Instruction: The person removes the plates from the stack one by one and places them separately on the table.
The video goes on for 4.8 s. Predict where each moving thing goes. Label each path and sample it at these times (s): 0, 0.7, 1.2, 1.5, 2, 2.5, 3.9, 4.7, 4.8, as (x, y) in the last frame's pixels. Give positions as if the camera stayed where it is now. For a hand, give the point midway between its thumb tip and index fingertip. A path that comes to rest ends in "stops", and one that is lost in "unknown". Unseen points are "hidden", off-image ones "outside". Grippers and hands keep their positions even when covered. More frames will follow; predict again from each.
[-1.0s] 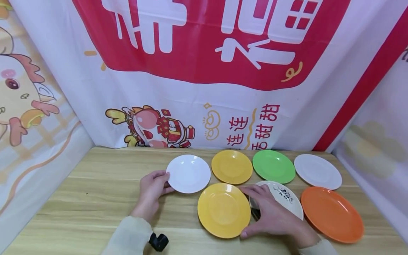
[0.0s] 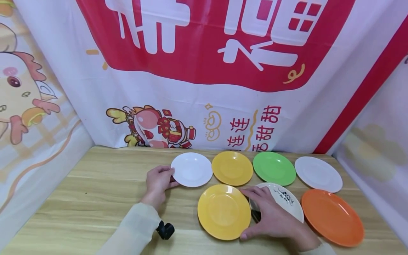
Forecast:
left hand: (170, 168) (170, 172) (170, 172) (170, 172) (169, 172) (169, 170) (171, 160) (196, 196) (198, 198)

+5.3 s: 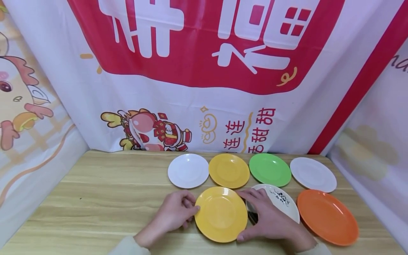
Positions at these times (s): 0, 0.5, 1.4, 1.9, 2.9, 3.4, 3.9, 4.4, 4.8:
yellow plate: (221, 214) (220, 215) (220, 214) (220, 214) (211, 207) (189, 213) (169, 218) (164, 219) (163, 219)
left hand: (196, 206) (196, 208) (195, 208) (194, 208) (187, 199) (163, 205) (145, 209) (140, 209) (139, 209)

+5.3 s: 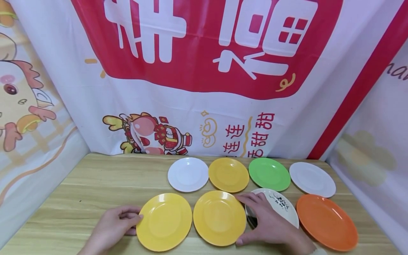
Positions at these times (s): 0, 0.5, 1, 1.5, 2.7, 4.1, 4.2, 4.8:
left hand: (141, 212) (144, 210) (146, 206) (147, 203) (146, 198) (191, 213) stops

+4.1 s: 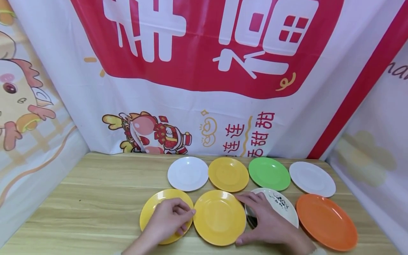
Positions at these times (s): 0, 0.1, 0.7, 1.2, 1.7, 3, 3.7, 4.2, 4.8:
yellow plate: (219, 217) (219, 217) (219, 217) (219, 217) (218, 217) (197, 190) (153, 181) (137, 185) (139, 185)
left hand: (190, 212) (191, 213) (193, 214) (194, 215) (193, 211) (176, 187) (132, 184) (117, 189) (118, 188)

